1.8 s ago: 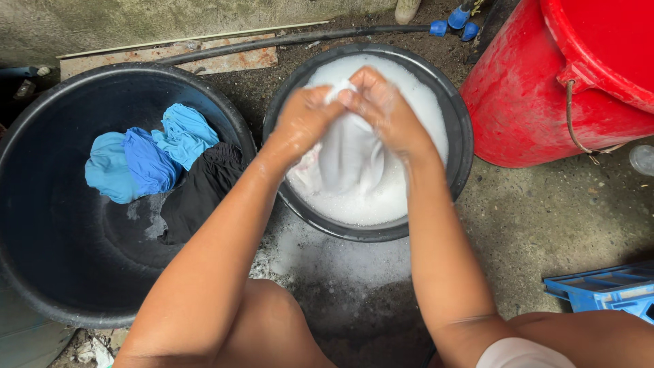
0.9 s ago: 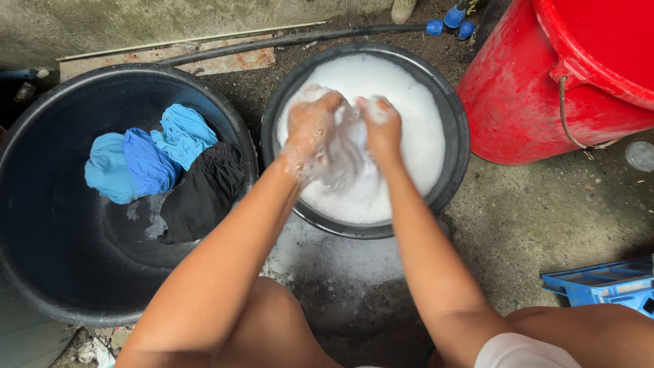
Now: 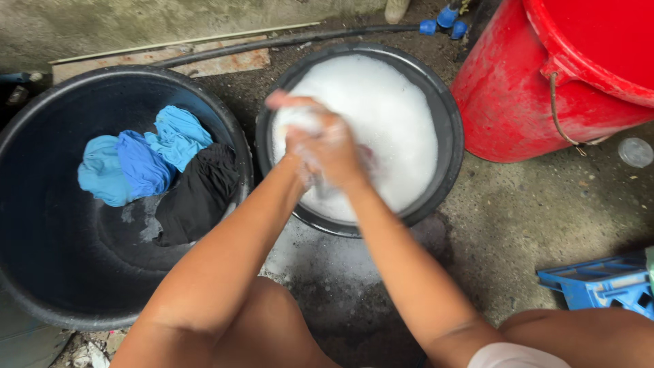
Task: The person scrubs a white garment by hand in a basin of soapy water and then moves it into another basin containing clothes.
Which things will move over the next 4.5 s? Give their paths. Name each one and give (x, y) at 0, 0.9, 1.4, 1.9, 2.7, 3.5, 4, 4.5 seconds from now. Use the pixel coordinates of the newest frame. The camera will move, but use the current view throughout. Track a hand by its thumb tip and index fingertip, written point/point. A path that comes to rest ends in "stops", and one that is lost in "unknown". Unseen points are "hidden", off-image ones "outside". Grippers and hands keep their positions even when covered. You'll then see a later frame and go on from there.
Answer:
white garment with pink trim: (307, 128) (345, 143) (348, 120) (354, 165) (323, 141) (328, 138) (341, 160) (345, 154)
left hand: (315, 98)/(321, 106) (336, 101)/(342, 102) (290, 81)/(312, 109) (370, 134)/(359, 139) (307, 92)/(321, 107) (328, 89)/(319, 87) (282, 121)/(291, 104) (359, 123)/(354, 116)
right hand: (296, 133)/(292, 116) (359, 121)/(357, 112) (415, 85)/(389, 52) (396, 66)/(387, 73) (351, 122)/(343, 116) (349, 120)/(348, 121) (283, 133)/(282, 116) (363, 119)/(359, 107)

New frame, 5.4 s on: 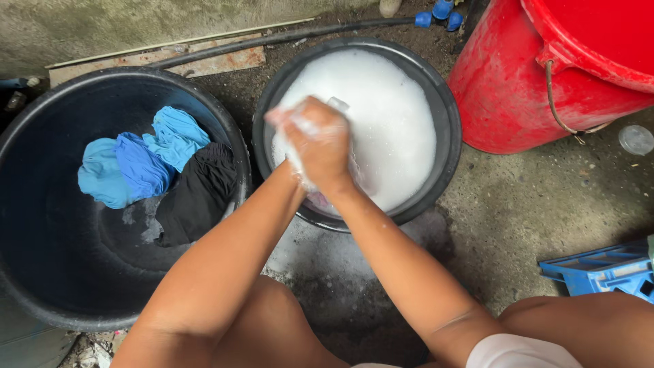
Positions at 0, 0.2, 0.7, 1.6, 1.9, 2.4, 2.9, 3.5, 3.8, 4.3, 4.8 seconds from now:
white garment with pink trim: (307, 158) (333, 144) (330, 141) (311, 134) (335, 147) (318, 129) (310, 122) (305, 114) (313, 96) (348, 155) (315, 130)
left hand: (323, 104)/(328, 106) (325, 100)/(327, 102) (321, 97)/(323, 88) (322, 100)/(326, 107) (339, 92)/(334, 92) (303, 76)/(292, 58) (268, 46)/(278, 37) (284, 34)/(287, 36) (157, 1)/outside (318, 125)/(300, 112) (246, 61)/(256, 73)
right hand: (281, 118)/(285, 118) (346, 97)/(350, 100) (354, 117)/(343, 106) (291, 128)/(299, 95) (349, 127)/(347, 112) (352, 116)/(351, 118) (345, 133)/(347, 136) (338, 126)/(333, 119) (445, 57)/(442, 46) (405, 111)/(412, 100) (366, 121)/(358, 107)

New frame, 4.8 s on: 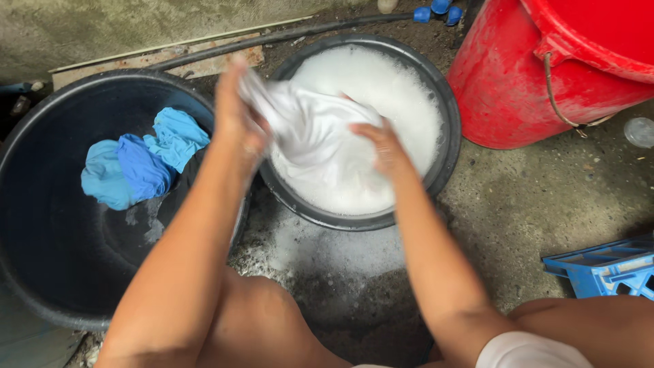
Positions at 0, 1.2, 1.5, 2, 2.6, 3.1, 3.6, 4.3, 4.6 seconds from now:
white garment with pink trim: (312, 128) (306, 122) (330, 140) (354, 132) (316, 126) (332, 138) (324, 131) (310, 127) (332, 143)
left hand: (242, 62)/(252, 73) (258, 62)/(270, 67) (311, 96)/(321, 108) (354, 135)/(329, 127) (271, 65)/(296, 82) (321, 105)/(328, 114) (317, 73)/(312, 74) (266, 60)/(280, 74) (314, 108)/(338, 114)
right hand: (362, 118)/(354, 104) (358, 123)/(354, 115) (266, 132)/(263, 112) (376, 46)/(388, 62) (357, 122)/(353, 105) (343, 110)/(346, 88) (338, 119)/(341, 115) (341, 118)/(340, 112) (268, 137)/(273, 115)

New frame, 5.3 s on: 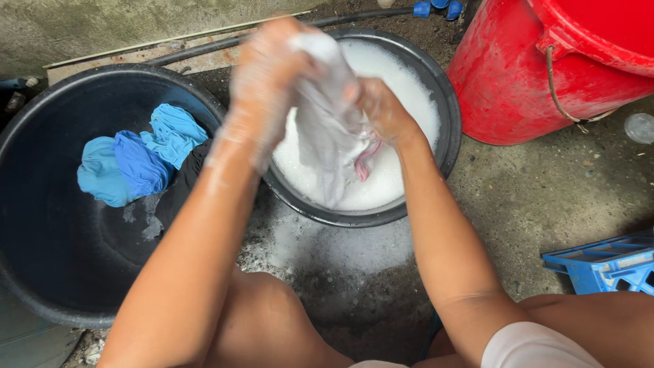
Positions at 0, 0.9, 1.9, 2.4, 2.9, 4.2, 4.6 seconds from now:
white garment with pink trim: (329, 114) (341, 148) (331, 126) (353, 133) (315, 111) (355, 111) (335, 125)
left hand: (314, 66)/(309, 56) (334, 93)/(327, 94) (305, 88)/(313, 102) (357, 112)/(342, 114) (274, 47)/(286, 50) (354, 143)/(352, 128) (332, 101)/(332, 93)
right hand: (345, 93)/(338, 84) (356, 80)/(360, 91) (276, 111)/(269, 89) (368, 66)/(360, 67) (344, 136)/(356, 122) (388, 61)/(366, 63) (358, 95)/(351, 99)

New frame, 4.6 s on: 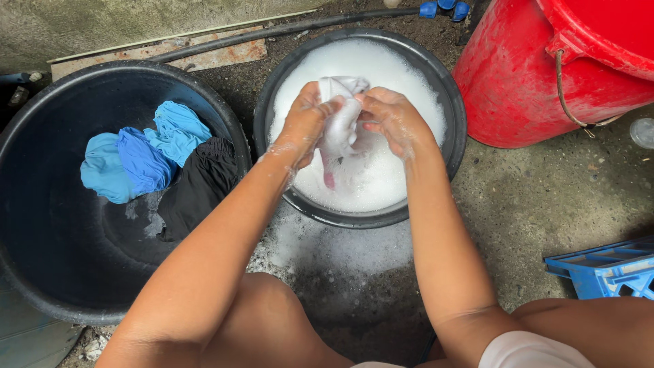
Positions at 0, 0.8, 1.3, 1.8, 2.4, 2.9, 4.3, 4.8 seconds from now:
white garment with pink trim: (339, 125) (337, 112) (332, 138) (312, 137) (349, 120) (312, 129) (401, 60) (393, 63)
left hand: (337, 100)/(337, 92) (311, 82)/(312, 79) (323, 86)/(328, 85) (326, 104)/(332, 110) (351, 111)/(333, 100) (288, 80)/(290, 82) (272, 20)/outside (360, 18)/(361, 6)
right hand: (363, 94)/(355, 99) (393, 77)/(383, 77) (334, 123)/(339, 98) (305, 105)/(308, 100) (359, 77)/(358, 66) (350, 142)/(361, 114) outside unknown

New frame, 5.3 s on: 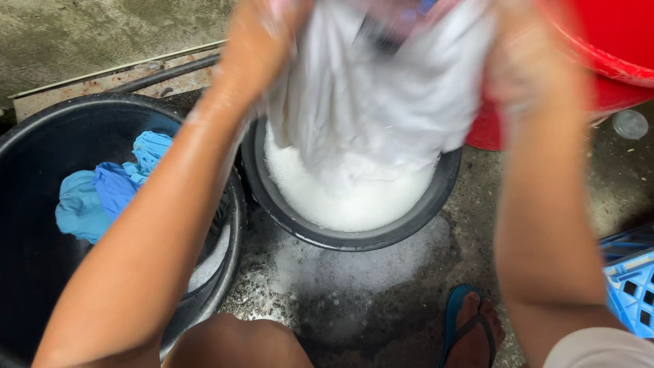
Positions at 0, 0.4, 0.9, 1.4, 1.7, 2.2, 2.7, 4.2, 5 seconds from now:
white garment with pink trim: (376, 87) (351, 160) (350, 153) (355, 124) (387, 90) (388, 87) (370, 111) (336, 172) (367, 127)
left hand: (299, 20)/(291, 28) (325, 183)/(329, 164) (325, 129)/(323, 119) (409, 31)/(402, 19) (369, 11)/(363, 5) (294, 74)/(315, 96) (310, 76)/(325, 77) (338, 101)/(352, 112) (317, 69)/(336, 74)
right hand: (420, 23)/(417, 22) (384, 144)/(384, 145) (384, 121)/(379, 120) (397, 53)/(402, 16) (309, 145)/(340, 109) (412, 71)/(402, 50) (417, 130)/(390, 113) (328, 150)/(343, 91) (431, 109)/(419, 98)

